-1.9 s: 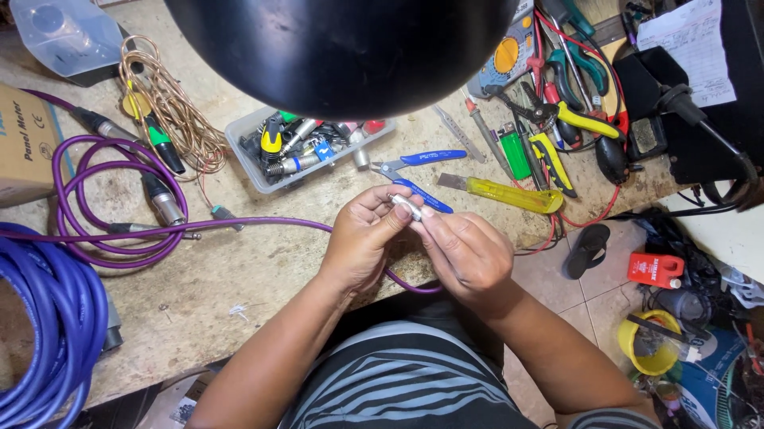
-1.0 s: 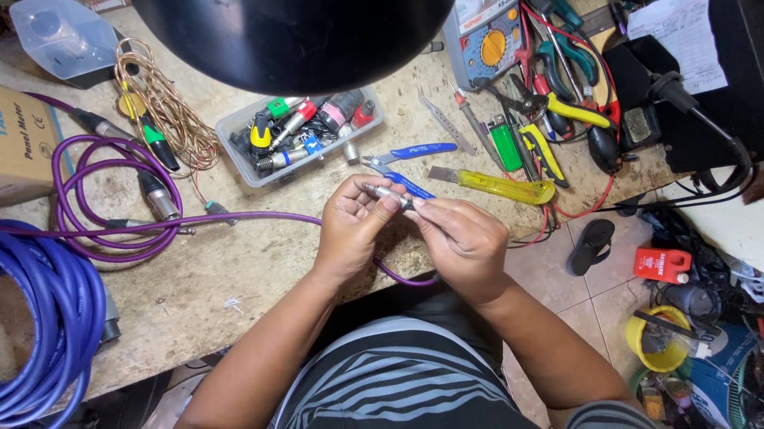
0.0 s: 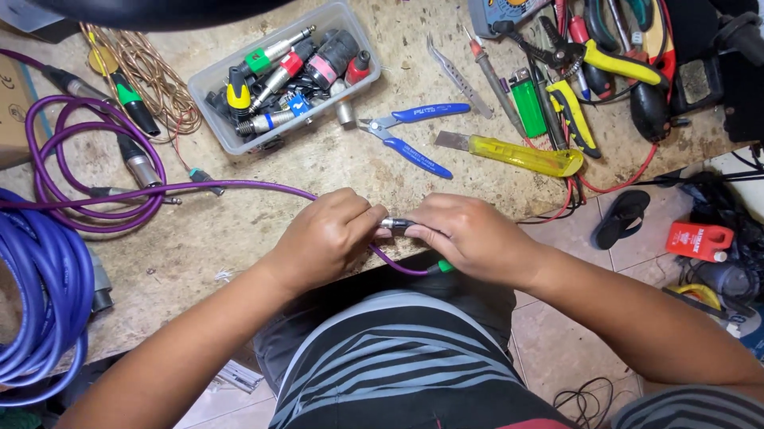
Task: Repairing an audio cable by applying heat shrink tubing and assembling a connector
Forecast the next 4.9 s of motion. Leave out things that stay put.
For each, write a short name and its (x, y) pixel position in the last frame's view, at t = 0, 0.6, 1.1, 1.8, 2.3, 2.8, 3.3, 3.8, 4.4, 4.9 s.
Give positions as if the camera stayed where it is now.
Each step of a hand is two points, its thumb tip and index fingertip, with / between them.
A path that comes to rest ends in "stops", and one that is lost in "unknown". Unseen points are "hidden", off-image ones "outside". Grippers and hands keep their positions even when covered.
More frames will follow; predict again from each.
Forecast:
purple audio cable with jack plug: (403, 224) (389, 224) (396, 215) (391, 315) (385, 283) (374, 345) (370, 377) (362, 381) (389, 325) (400, 383)
silver connector sleeve: (388, 223) (384, 223) (383, 217) (384, 314) (361, 287) (359, 348) (359, 377) (352, 382) (377, 327) (409, 382)
left hand: (384, 229)/(383, 215) (380, 224)/(384, 212) (374, 226)/(371, 211) (379, 335)/(357, 334) (345, 299)/(338, 299) (364, 361)/(363, 354) (371, 390)/(347, 395) (359, 393)/(341, 400) (372, 335)/(387, 319) (404, 395)/(377, 388)
right hand: (410, 226)/(401, 222) (397, 222)/(395, 227) (401, 211)/(387, 207) (387, 338)/(413, 321) (395, 295)/(385, 275) (379, 360)/(373, 337) (368, 381)/(370, 373) (365, 385)/(364, 380) (396, 343)/(393, 306) (421, 392)/(444, 393)

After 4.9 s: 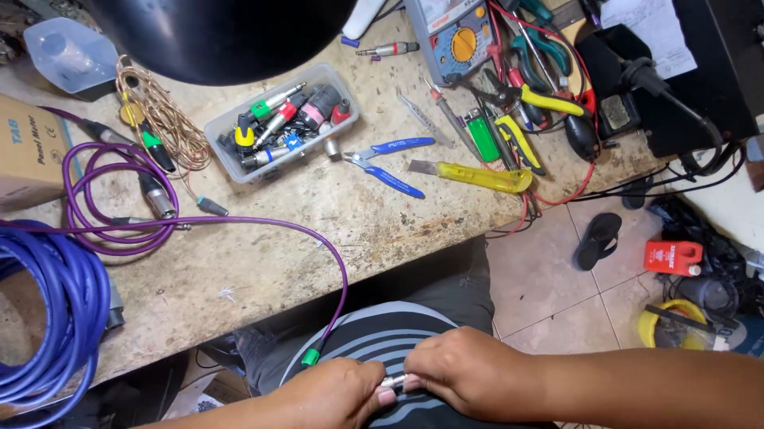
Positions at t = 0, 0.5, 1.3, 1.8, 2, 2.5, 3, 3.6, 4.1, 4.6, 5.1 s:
purple audio cable with jack plug: (387, 384) (384, 371) (360, 312) (346, 276) (343, 269) (326, 239) (266, 207) (269, 205) (275, 210) (277, 209) (275, 204)
silver connector sleeve: (395, 381) (394, 369) (380, 303) (368, 267) (365, 258) (357, 191) (349, 183) (312, 170) stops
metal jack plug body: (282, 97) (282, 97) (282, 97) (282, 97) (282, 97) (282, 97) (282, 97) (264, 108) (306, 129) (348, 151) (357, 204)
green and black connector boot: (259, 110) (259, 110) (259, 110) (259, 110) (259, 110) (259, 110) (259, 110) (249, 113) (299, 115) (351, 118) (373, 184)
silver connector sleeve: hidden hidden hidden hidden hidden hidden hidden hidden hidden (344, 141) (358, 198)
left hand: (393, 398)/(368, 395) (402, 386)/(376, 390) (368, 314)/(378, 328) (356, 276)/(368, 289) (351, 268)/(366, 276) (318, 248)/(333, 240) (273, 219)/(269, 197) (277, 210)/(266, 192) (278, 214)/(273, 199) (283, 225)/(271, 196) (293, 233)/(267, 201)
right hand: (404, 384)/(426, 386) (410, 389)/(409, 364) (380, 318)/(365, 279) (373, 251)/(352, 261) (369, 241)/(351, 251) (351, 183)/(336, 181) (337, 191)/(335, 173) (264, 110)/(250, 98) (271, 110)/(267, 103) (351, 124)/(347, 113) (375, 187)/(374, 170)

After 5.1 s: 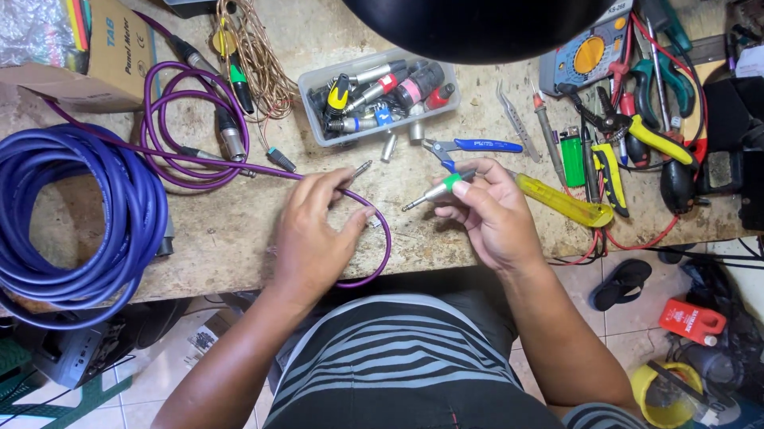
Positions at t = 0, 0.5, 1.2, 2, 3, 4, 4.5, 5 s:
metal jack plug body: (427, 195) (399, 212) (406, 243) (396, 216) (405, 200) (397, 189) (427, 197) (445, 204)
green and black connector boot: (455, 181) (429, 220) (418, 267) (428, 230) (438, 207) (463, 166) stops
silver connector sleeve: (436, 191) (410, 214) (413, 253) (411, 223) (422, 204) (413, 194) (436, 199) (438, 199)
blue flush cutters: (458, 149) (458, 149) (458, 149) (499, 129) stops
left hand: (366, 211)/(349, 172) (396, 217)/(393, 197) (416, 254)/(425, 240) (404, 214)/(402, 199) (409, 198)/(405, 187) (401, 186)/(392, 169) (404, 187)/(419, 182) (414, 192)/(411, 194)
right hand: (458, 185)/(459, 166) (424, 232)/(428, 213) (415, 259)/(404, 268) (482, 154)/(492, 143) (429, 220)/(433, 210) (457, 178)/(450, 171) (436, 208)/(444, 192) (438, 206)/(447, 194)

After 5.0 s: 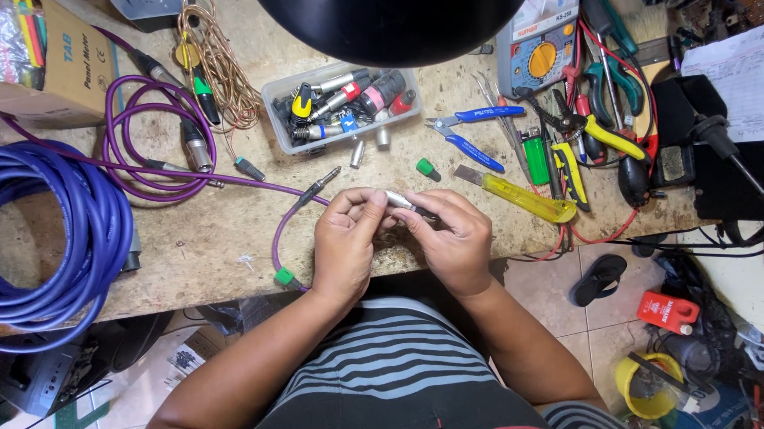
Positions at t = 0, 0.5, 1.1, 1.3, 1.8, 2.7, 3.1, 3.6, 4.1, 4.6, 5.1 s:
purple audio cable with jack plug: (316, 187) (316, 187) (316, 187) (316, 187) (316, 187) (316, 187) (316, 187) (334, 193) (353, 217) (356, 220) (341, 190)
metal jack plug body: (408, 205) (411, 209) (413, 218) (413, 219) (412, 219) (421, 188) (413, 164) stops
silver connector sleeve: (399, 200) (378, 200) (363, 227) (363, 228) (362, 229) (390, 204) (402, 194) stops
left hand: (379, 195)/(377, 197) (364, 187)/(364, 182) (390, 202)/(390, 201) (385, 203)/(385, 202) (387, 204)/(391, 198) (389, 211)/(412, 195) (374, 200)/(378, 185) (329, 201)/(328, 191) (341, 223)/(351, 219) (347, 227)/(357, 221) (336, 195)/(329, 186)
right hand: (401, 207)/(408, 195) (404, 215)/(418, 198) (401, 227)/(418, 210) (398, 228)/(415, 208) (400, 226)/(413, 212) (416, 195)/(429, 185) (416, 173)/(432, 158) (385, 201)/(392, 179) (367, 218)/(369, 208) (373, 226)/(367, 221) (439, 144)/(436, 134)

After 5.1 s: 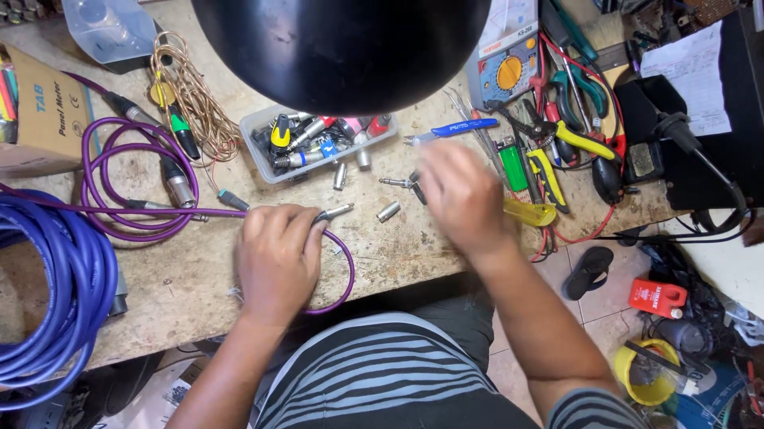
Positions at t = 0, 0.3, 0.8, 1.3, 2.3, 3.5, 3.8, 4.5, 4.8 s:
jack plug with thin red ring: hidden hidden (370, 233) (366, 251) (360, 249) (345, 236) (361, 245) (372, 252) (371, 248)
left hand: (323, 220)/(315, 212) (320, 224)/(308, 211) (353, 249)/(352, 224) (354, 242)/(364, 229) (353, 245)/(361, 232) (333, 231)/(337, 219) (356, 246)/(357, 223) (363, 252)/(379, 233) (370, 254)/(380, 235)
right hand: (419, 163)/(415, 153) (436, 96)/(436, 105) (375, 256)/(358, 237) (373, 261)/(357, 267) (366, 271)/(357, 279) (366, 247)/(353, 247) (372, 252)/(356, 256) (382, 259)/(366, 283) (380, 262)/(362, 278)

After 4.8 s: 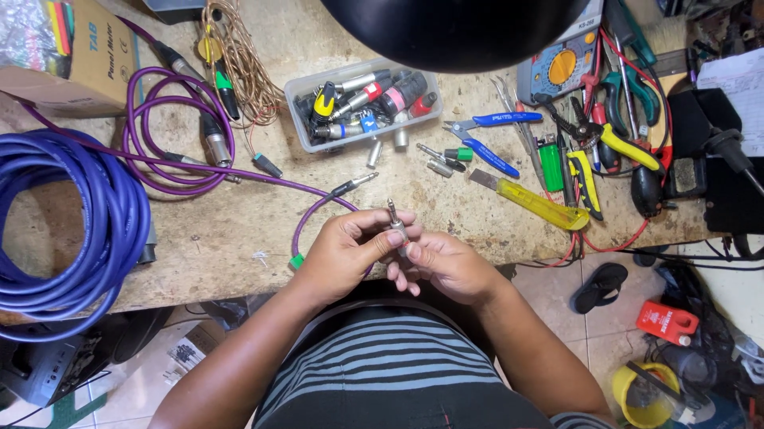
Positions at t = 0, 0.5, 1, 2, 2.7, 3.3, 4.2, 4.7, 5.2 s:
jack plug with thin red ring: (399, 231) (400, 233) (421, 218) (414, 192) (415, 183) (409, 175) (402, 180) stops
jack plug with red collar: (363, 95) (363, 95) (363, 95) (337, 70) (300, 88) (284, 86) (294, 97) (297, 95) (346, 108)
silver jack plug with black boot: (361, 81) (361, 81) (361, 81) (361, 81) (361, 81) (361, 81) (358, 65) (357, 56) (427, 175)
left hand: (403, 235)/(414, 217) (406, 241)/(412, 227) (352, 190)/(355, 161) (326, 88)/(315, 73) (287, 105)/(284, 86) (280, 105)/(261, 92) (286, 117)/(269, 104) (287, 117)/(275, 106) (333, 123)/(326, 102)
right hand: (408, 245)/(387, 259) (410, 253)/(394, 257) (413, 229)/(414, 213) (412, 202)/(419, 186) (413, 192)/(427, 169) (420, 187)/(428, 169) (359, 76)/(358, 72) (366, 60)/(356, 49) (425, 184)/(424, 154)

